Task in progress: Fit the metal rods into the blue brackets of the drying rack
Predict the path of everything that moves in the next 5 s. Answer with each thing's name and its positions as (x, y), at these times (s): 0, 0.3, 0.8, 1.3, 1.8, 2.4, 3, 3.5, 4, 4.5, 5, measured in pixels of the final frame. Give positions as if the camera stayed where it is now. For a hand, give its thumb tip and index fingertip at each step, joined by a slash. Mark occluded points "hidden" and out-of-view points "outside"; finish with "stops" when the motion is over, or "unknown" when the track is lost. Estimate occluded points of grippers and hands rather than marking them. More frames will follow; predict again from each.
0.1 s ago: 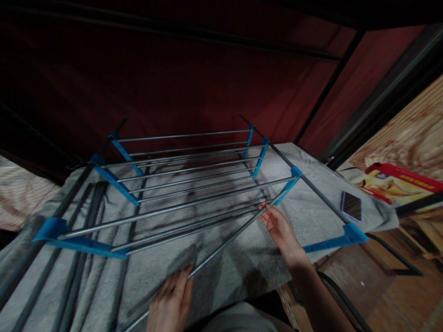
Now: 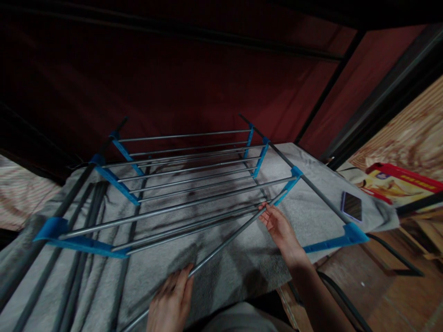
grey metal rod: (213, 255) (212, 258) (209, 259) (204, 258) (204, 248) (207, 250) (198, 251) (197, 247) (202, 242) (206, 238) (206, 236)
left hand: (190, 280)/(193, 268) (190, 282)/(192, 272) (189, 281)/(193, 270) (183, 282)/(188, 269) (185, 291)/(186, 278) (151, 278)/(151, 275) (130, 286)/(133, 282) (135, 282)/(133, 281) (139, 278)/(137, 274) (143, 276)/(143, 270) (143, 273)/(143, 268)
right hand: (267, 208)/(267, 208) (264, 215)/(263, 215) (258, 220)/(256, 221) (255, 220)/(255, 223) (261, 214)/(262, 218) (260, 218)/(260, 220) (259, 213)/(264, 219) (260, 207)/(264, 211) (262, 203)/(265, 204) (265, 202)/(267, 202) (265, 202)/(268, 202)

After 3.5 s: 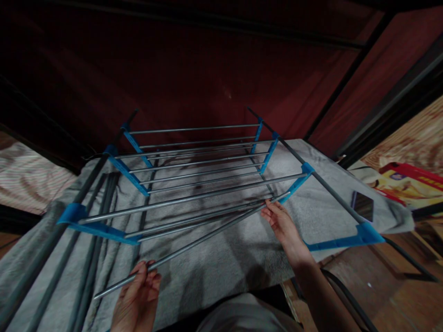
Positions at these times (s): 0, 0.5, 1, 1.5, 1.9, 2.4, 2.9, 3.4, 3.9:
grey metal rod: (205, 238) (209, 233) (213, 230) (213, 228) (210, 226) (207, 223) stops
left hand: (147, 267)/(145, 265) (150, 263)/(148, 259) (154, 261)/(154, 256) (154, 259)/(153, 255) (152, 251)/(148, 252) (149, 245)/(142, 254) (151, 235)/(146, 242) (154, 235)/(147, 247) (155, 236)/(149, 246)
right hand: (267, 202)/(272, 206) (270, 199)/(272, 200) (272, 198)/(275, 197) (273, 197)/(276, 198) (274, 197)/(275, 197) (274, 196)/(276, 196) (273, 195)/(275, 196) (253, 212)/(250, 213) (192, 244)/(180, 236)

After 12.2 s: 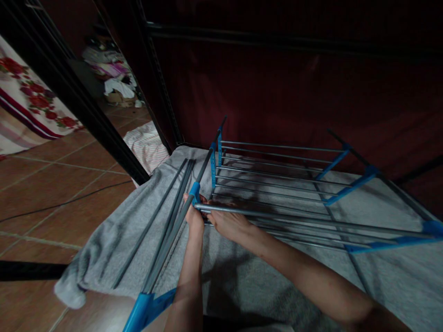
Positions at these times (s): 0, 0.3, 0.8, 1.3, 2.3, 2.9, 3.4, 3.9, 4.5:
grey metal rod: (294, 228) (295, 228) (296, 228) (295, 228) (297, 227) (296, 227) (297, 227) (287, 224) (284, 222)
right hand: (208, 214)/(201, 205) (215, 215)/(214, 213) (219, 218)/(214, 215) (218, 213)/(215, 212) (216, 215)/(213, 215) (215, 215)/(213, 215) (214, 214)/(212, 215) (217, 218)/(220, 212) (236, 217)/(233, 216)

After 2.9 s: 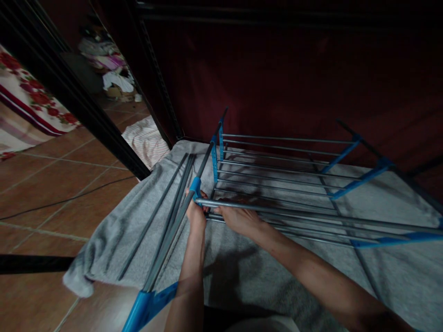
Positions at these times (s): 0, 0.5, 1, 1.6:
grey metal rod: (299, 223) (300, 223) (290, 219) (287, 218)
right hand: (215, 210)/(214, 210) (214, 210)/(213, 211) (217, 214)/(220, 208) (236, 212)/(234, 212)

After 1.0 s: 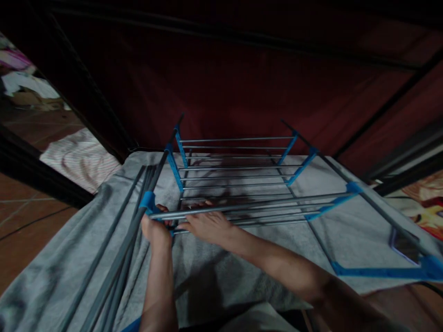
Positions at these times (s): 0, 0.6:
right hand: (180, 227)/(185, 219) (202, 220)/(201, 219)

